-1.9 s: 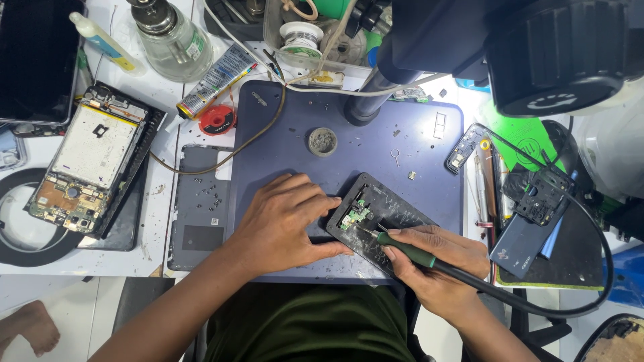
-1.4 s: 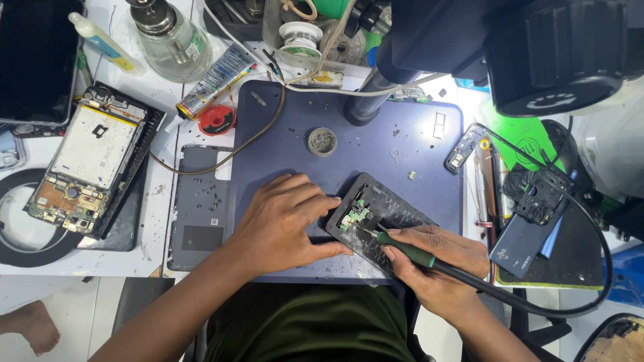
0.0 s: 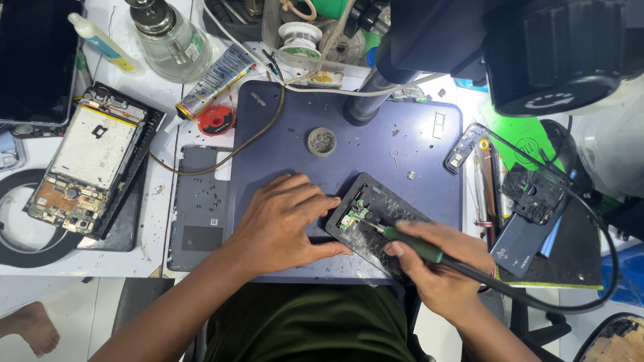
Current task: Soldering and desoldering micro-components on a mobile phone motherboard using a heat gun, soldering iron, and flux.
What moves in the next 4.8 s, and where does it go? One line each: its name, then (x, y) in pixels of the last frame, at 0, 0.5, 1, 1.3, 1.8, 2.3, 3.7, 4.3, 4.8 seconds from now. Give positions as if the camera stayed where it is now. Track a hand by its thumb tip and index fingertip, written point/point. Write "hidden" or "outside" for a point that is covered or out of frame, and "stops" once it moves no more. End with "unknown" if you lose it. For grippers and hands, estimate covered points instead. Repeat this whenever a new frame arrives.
soldering iron with green grip: (431, 252) (465, 245) (440, 246) (437, 247) (435, 253) stops
black PCB holder with small green circuit board: (385, 224) (384, 228) (383, 210) stops
left hand: (352, 252)/(337, 206) (350, 256)/(379, 170) (359, 259)/(346, 165) (353, 252)/(351, 170) stops
right hand: (394, 243)/(403, 224) (424, 236)/(421, 225) (402, 234)/(400, 228) (399, 235)/(398, 227) (396, 238)/(397, 231) stops

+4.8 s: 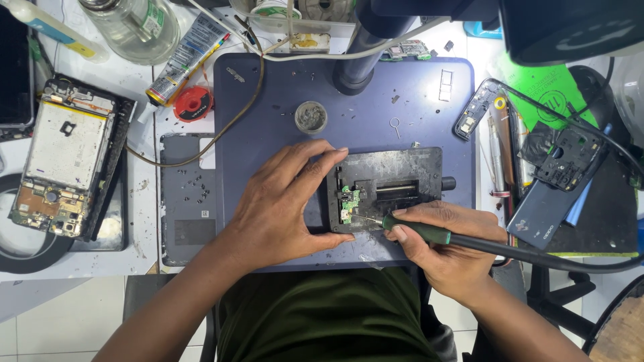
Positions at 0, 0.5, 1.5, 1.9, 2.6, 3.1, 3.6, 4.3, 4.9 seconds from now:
soldering iron with green grip: (441, 236) (442, 236) (442, 237) (441, 237) (441, 237) (441, 237) (441, 237) (443, 236) (468, 224)
left hand: (354, 239)/(344, 152) (354, 239)/(344, 152) (354, 239)/(344, 152) (355, 239)/(344, 152) (354, 239)/(344, 153) (355, 240)/(344, 153) (354, 240)/(345, 153) (354, 240)/(345, 153) (357, 256)/(352, 158)
right hand: (397, 223)/(400, 214) (397, 224)/(400, 214) (395, 224)/(400, 215) (395, 224)/(400, 215) (395, 225)/(401, 215) (396, 224)/(401, 215) (395, 224)/(400, 215) (397, 223)/(401, 214) (432, 208)/(426, 197)

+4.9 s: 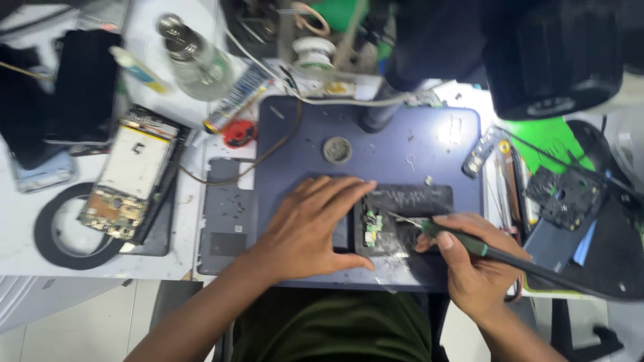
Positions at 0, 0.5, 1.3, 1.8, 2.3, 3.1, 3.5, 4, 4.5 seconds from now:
soldering iron with green grip: (473, 245) (478, 245) (500, 235) (505, 234) (503, 234) (503, 234) (499, 236) (492, 233) (523, 191)
white flux syringe with blue and yellow label: (139, 70) (180, 125) (326, 232) (346, 237) (362, 242) (338, 220) (235, 119) (142, 66) (149, 64)
left hand: (374, 271)/(373, 184) (197, 101)/(192, 105) (342, 248)/(345, 212) (378, 247)/(368, 228) (382, 253)/(383, 236) (361, 233)/(355, 207) (233, 134)/(208, 107) (156, 66)/(121, 58) (172, 70)/(130, 60)
right hand: (441, 230)/(437, 220) (447, 224)/(441, 216) (469, 224)/(456, 211) (472, 224)/(460, 211) (470, 223)/(460, 210) (470, 224)/(459, 211) (466, 224)/(455, 211) (460, 222)/(450, 211) (498, 177)/(496, 173)

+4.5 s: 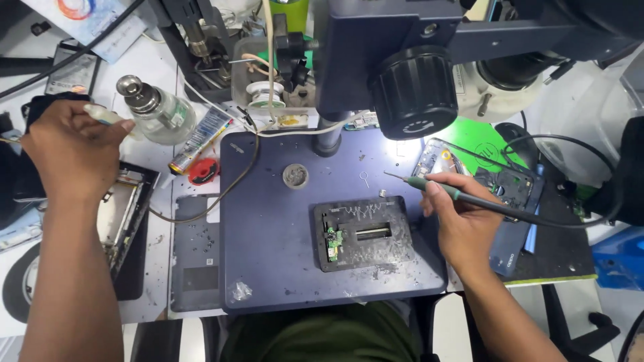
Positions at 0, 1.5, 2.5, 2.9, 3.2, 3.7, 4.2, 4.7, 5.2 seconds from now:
left hand: (133, 122)/(92, 118) (337, 277)/(327, 202) stops
right hand: (430, 183)/(429, 180) (427, 179)/(424, 183) (431, 176)/(428, 183) (430, 176)/(427, 182) (431, 177)/(429, 183) (437, 175)/(431, 183) (434, 180)/(430, 183) (437, 185)/(428, 186) (446, 182)/(434, 198)

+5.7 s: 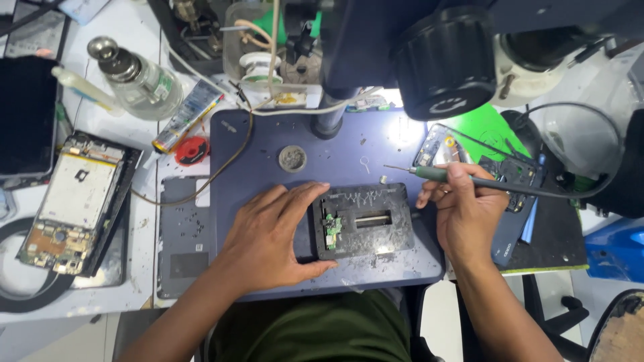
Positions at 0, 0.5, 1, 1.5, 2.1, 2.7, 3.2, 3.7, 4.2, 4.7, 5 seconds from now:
soldering iron with green grip: (463, 179) (463, 171) (456, 170) (452, 166) (452, 201) (415, 257) stops
right hand: (453, 165)/(442, 175) (442, 165)/(440, 190) (443, 155)/(434, 176) (438, 152)/(430, 164) (425, 201)/(421, 186) (381, 249)/(385, 244) stops

